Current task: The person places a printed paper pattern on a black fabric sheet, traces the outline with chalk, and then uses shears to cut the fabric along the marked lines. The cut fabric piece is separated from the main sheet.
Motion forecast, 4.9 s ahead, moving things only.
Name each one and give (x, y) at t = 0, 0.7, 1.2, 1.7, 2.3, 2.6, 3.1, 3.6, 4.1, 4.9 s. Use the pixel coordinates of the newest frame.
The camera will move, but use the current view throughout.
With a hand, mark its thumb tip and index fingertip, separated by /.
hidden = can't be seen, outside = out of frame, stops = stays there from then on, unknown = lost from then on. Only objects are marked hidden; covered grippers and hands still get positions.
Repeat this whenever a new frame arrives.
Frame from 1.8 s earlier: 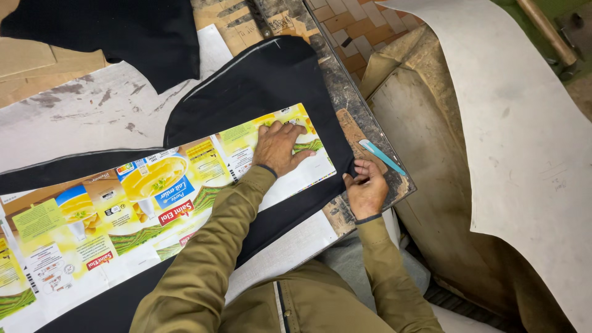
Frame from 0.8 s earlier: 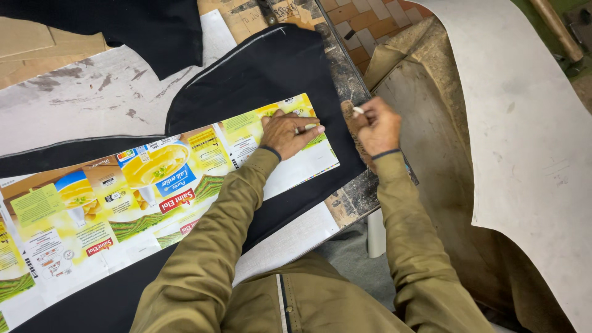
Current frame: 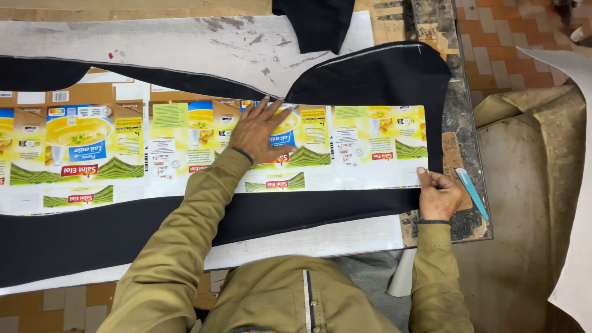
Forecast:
printed paper pattern: (153, 146) (164, 132) (172, 125) (175, 125) (163, 139) (162, 153) (191, 149) (219, 153) stops
small white chalk piece: (422, 171) (430, 166) (432, 157) hidden hidden hidden hidden hidden (462, 182) (470, 178)
left hand: (302, 149)/(296, 103) (313, 148)/(303, 104) (316, 140)/(309, 97) (311, 142)/(307, 97) (312, 152)/(308, 107) (312, 158)/(307, 113) (313, 160)/(308, 118) (375, 173)/(373, 134) (387, 185)/(407, 143) (381, 185)/(409, 150)
right hand: (419, 164)/(426, 166) (428, 159)/(436, 160) (431, 149)/(438, 150) (421, 156)/(435, 151) (402, 177)/(423, 167) (409, 178)/(426, 169) (417, 180)/(428, 168) (418, 182)/(427, 170) (458, 184)/(459, 170) (467, 179)/(476, 180)

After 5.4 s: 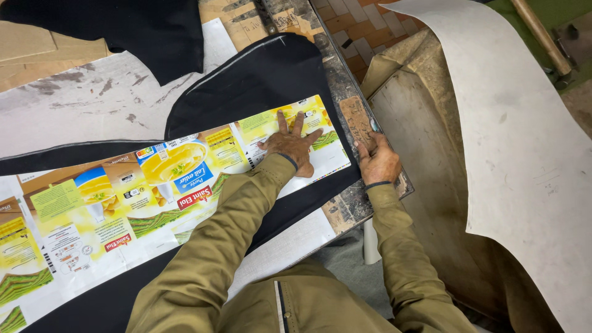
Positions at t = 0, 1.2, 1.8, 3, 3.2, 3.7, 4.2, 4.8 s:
small white chalk piece: hidden (320, 111) (353, 182) (318, 102) (309, 99) (269, 112) (261, 116) (163, 145)
light blue utility knife: (376, 128) (373, 144) stops
left hand: (301, 175)/(320, 130) (303, 192)/(317, 130) (303, 191)/(312, 135) (312, 187)/(291, 130) (313, 185)/(291, 129) (313, 182)/(280, 128) (314, 179)/(272, 132) (307, 178)/(283, 137)
right hand: (355, 143)/(370, 131) (308, 105)/(312, 94) (352, 183)/(352, 174) (309, 100)/(301, 98) (301, 95)/(292, 91) (262, 110)/(255, 105) (255, 114)/(248, 109) (153, 145)/(143, 142)

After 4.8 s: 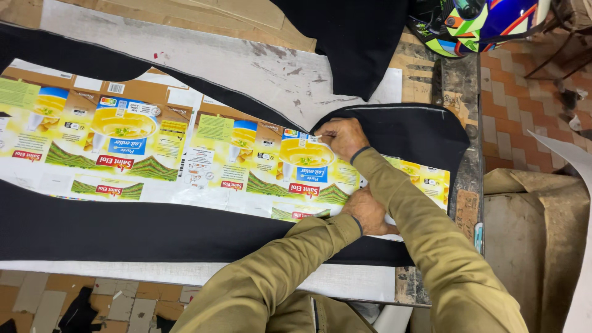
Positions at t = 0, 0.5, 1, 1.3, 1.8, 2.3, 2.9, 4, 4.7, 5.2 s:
small white chalk piece: (318, 138) (295, 133) (296, 130) (259, 118) (141, 68) (91, 39) (167, 101) outside outside (74, 62)
left hand: (408, 232)/(403, 187) (380, 233)/(380, 203) (190, 155)/(172, 115) (192, 155)/(175, 113) (184, 151)/(168, 109) (179, 149)/(164, 106) (130, 131)/(115, 101) (32, 118)/(12, 72) (41, 116)/(19, 70) (48, 116)/(25, 71)
right hand: (311, 134)/(307, 128) (291, 130)/(288, 125) (296, 132)/(292, 125) (258, 119)/(254, 113) (130, 65)/(126, 54) (77, 32)/(73, 23) (161, 95)/(165, 88) outside outside (75, 61)/(65, 56)

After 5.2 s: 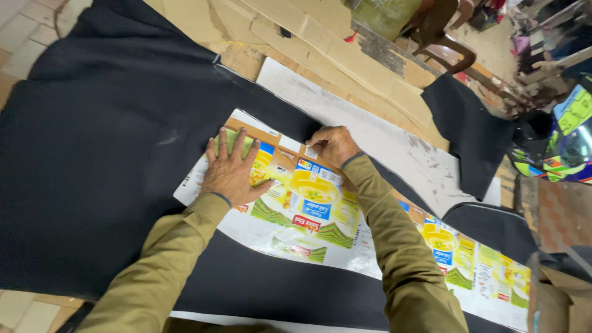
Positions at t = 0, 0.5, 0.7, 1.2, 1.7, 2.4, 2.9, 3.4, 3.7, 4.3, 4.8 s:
printed paper pattern: (370, 222) (370, 222) (370, 222) (370, 222) (370, 222) (370, 222) (370, 222) (370, 222) (358, 232) (358, 233) (357, 237)
small white chalk piece: (308, 146) (325, 145) (331, 141) (340, 136) (361, 242) hidden hidden hidden hidden hidden hidden
left hand: (271, 186)/(256, 140) (270, 185)/(256, 140) (272, 182)/(257, 139) (270, 183)/(255, 138) (265, 188)/(249, 144) (257, 199)/(251, 150) (246, 246)/(238, 193) (243, 263)/(237, 198) (242, 261)/(235, 197) (243, 258)/(229, 196) (240, 263)/(226, 201)
right hand: (307, 145)/(303, 140) (326, 144)/(323, 142) (333, 139)/(331, 139) (346, 136)/(339, 132) (362, 245)/(362, 249) (387, 292)/(403, 284) (391, 286)/(403, 284) (391, 291)/(402, 286) (389, 291)/(401, 286) (393, 290)/(401, 284) (392, 295)/(400, 287)

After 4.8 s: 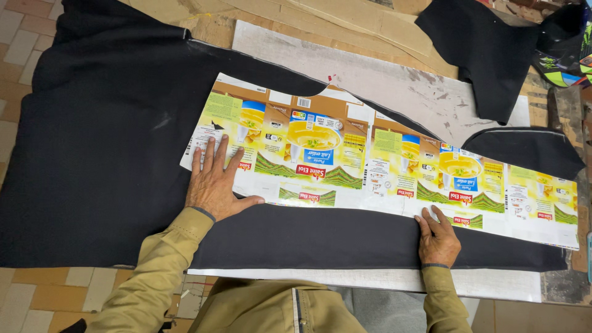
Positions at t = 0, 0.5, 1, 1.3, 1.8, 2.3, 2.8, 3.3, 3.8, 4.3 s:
small white chalk piece: hidden hidden hidden hidden hidden (318, 167) (198, 145) hidden hidden hidden
left hand: (263, 203)/(240, 150) (261, 206)/(237, 153) (260, 205)/(235, 153) (260, 206)/(236, 154) (264, 208)/(240, 155) (263, 209)/(244, 153) (262, 212)/(245, 155) stops
right hand: (418, 218)/(426, 210) (416, 219)/(424, 212) (417, 220)/(424, 212) (416, 222)/(424, 214) (430, 220)/(437, 215) (313, 169)/(306, 155) (198, 149)/(203, 143) (194, 160)/(180, 159) (187, 167)/(177, 169) (188, 160)/(181, 165)

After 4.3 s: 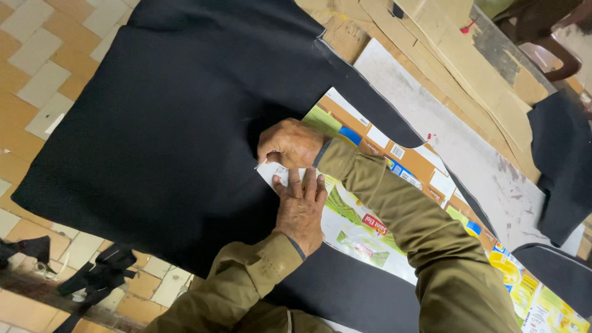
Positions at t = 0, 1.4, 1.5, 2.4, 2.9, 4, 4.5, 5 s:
small white chalk piece: hidden (350, 218) (355, 216) (307, 211) (273, 208) (291, 224) (342, 260) (430, 301)
left hand: (316, 228)/(319, 178) (314, 224)/(322, 173) (311, 193)/(323, 169) (296, 178)/(325, 186) (271, 177)/(317, 186) (272, 186)/(310, 178) (273, 193)/(308, 178) (287, 209)/(321, 189)
right hand: (268, 161)/(260, 164) (349, 221)/(351, 214) (352, 219)/(356, 219) (248, 176)/(250, 168) (274, 213)/(278, 213) (292, 231)/(294, 228) (344, 271)/(345, 265) (430, 306)/(434, 307)

